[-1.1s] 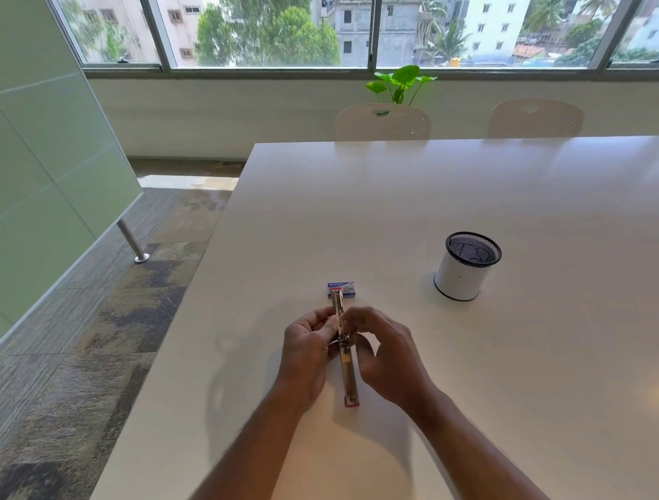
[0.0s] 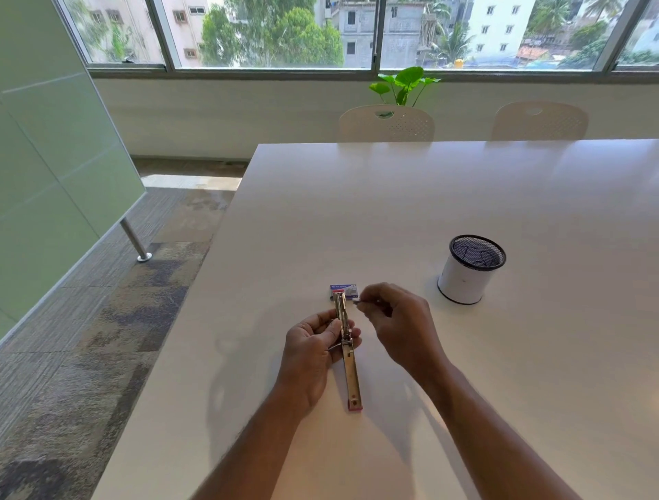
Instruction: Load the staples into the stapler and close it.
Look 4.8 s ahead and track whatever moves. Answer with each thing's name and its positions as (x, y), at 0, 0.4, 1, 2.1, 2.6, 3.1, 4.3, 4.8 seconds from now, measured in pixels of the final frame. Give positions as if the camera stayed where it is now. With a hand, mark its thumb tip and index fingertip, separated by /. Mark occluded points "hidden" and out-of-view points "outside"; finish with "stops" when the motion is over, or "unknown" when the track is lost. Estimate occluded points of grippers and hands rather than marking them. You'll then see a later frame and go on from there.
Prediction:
small strip of staples: (355, 302) (344, 306) hidden (343, 314) (341, 313) hidden hidden hidden
right hand: (363, 304)/(360, 300) (359, 314)/(343, 306) (349, 324)/(339, 320) (363, 316)/(345, 321) (354, 322)/(337, 312) (358, 316)/(344, 289) (352, 318)/(339, 312) (344, 367)/(337, 339)

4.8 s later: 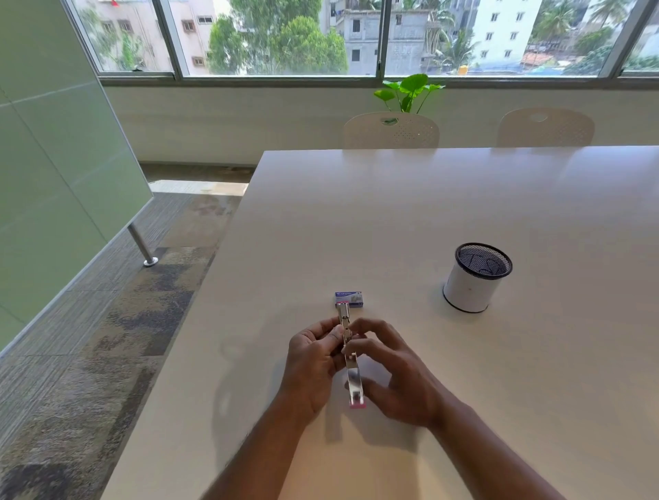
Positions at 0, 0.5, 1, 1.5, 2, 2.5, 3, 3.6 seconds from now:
metal stapler with red tips: (350, 355) (352, 329) (352, 326) (352, 334) (353, 339) (352, 340) (352, 340) (354, 328)
left hand: (342, 330)/(352, 322) (345, 328)/(354, 317) (348, 327)/(357, 317) (345, 307)/(358, 308) (346, 311)/(358, 313) (346, 311)/(357, 313) (344, 313)/(356, 314) (331, 324)/(328, 300)
right hand: (349, 375)/(342, 347) (355, 311)/(348, 315) (351, 299)/(339, 319) (351, 309)/(339, 314) (354, 315)/(341, 317) (352, 317)/(341, 317) (352, 318)/(341, 316) (358, 340)/(354, 324)

